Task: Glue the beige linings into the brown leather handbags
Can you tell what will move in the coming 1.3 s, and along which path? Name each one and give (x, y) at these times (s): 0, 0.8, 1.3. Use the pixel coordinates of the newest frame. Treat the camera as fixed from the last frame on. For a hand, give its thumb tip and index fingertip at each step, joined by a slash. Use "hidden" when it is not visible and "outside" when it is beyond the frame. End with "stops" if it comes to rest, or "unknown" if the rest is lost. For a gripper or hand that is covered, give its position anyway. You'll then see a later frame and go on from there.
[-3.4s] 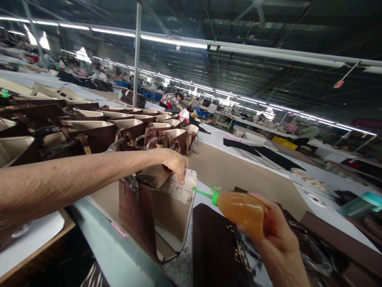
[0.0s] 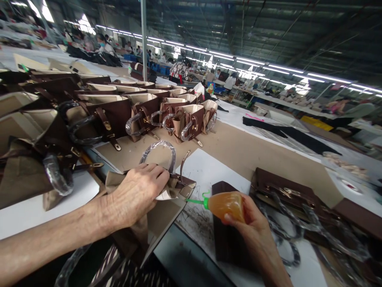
amber glue bottle with green nozzle: (226, 206) (223, 218) (216, 235)
right hand: (225, 213)/(230, 195) (223, 223)/(230, 205) (216, 245)/(224, 217)

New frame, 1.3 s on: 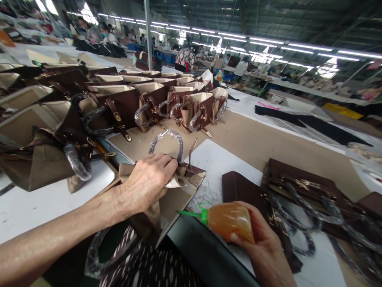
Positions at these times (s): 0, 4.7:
amber glue bottle with green nozzle: (229, 222) (353, 223)
right hand: (229, 231)/(237, 205) outside/(324, 208)

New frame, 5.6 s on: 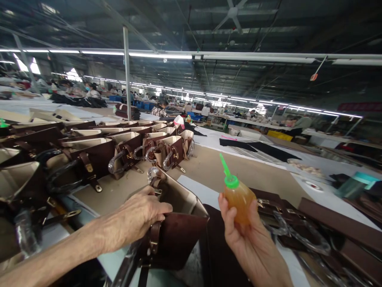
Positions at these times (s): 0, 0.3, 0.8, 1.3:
amber glue bottle with green nozzle: (239, 200) (209, 183) (198, 183) (197, 183)
brown leather handbag with beige lining: (170, 227) (164, 231) (162, 231) (163, 227)
left hand: (164, 213)/(159, 227) (160, 221)/(153, 233) (155, 200)/(149, 187) (140, 198)/(146, 193)
right hand: (248, 203)/(230, 192) (216, 181)/(205, 176) (205, 179)/(198, 175) (204, 179)/(199, 175)

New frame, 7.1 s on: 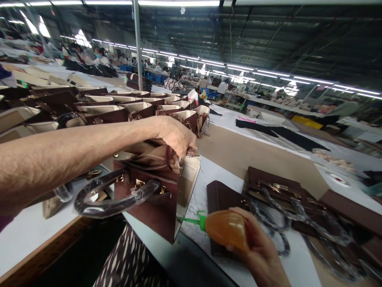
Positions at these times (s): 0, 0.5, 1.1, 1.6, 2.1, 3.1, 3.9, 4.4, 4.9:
amber glue bottle with green nozzle: (226, 229) (222, 199) (220, 197) (219, 204) (217, 207) (215, 228) (213, 247) (213, 245) (217, 244)
brown leather handbag with beige lining: hidden (163, 178) (163, 188) (161, 195) (158, 200) (159, 202) (158, 201) (159, 201) (159, 197)
right hand: (227, 240)/(233, 212) (222, 206)/(230, 189) (221, 202)/(223, 187) (217, 210)/(221, 192) (215, 212)/(221, 195) (214, 235)/(222, 212) (214, 255)/(218, 226) (216, 251)/(217, 228) (216, 253)/(225, 226)

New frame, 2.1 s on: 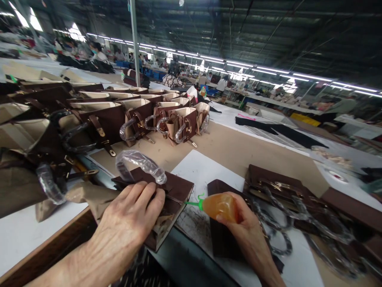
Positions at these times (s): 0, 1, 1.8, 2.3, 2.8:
amber glue bottle with green nozzle: (220, 208) (219, 231) (217, 252) (217, 250) (221, 248)
left hand: (146, 210)/(161, 193) (145, 219)/(161, 197) (145, 215)/(161, 196) (147, 213)/(162, 194) (147, 207)/(163, 187)
right hand: (218, 213)/(224, 196) (218, 240)/(225, 214) (219, 262)/(221, 228) (221, 257)/(221, 231) (221, 260)/(229, 228)

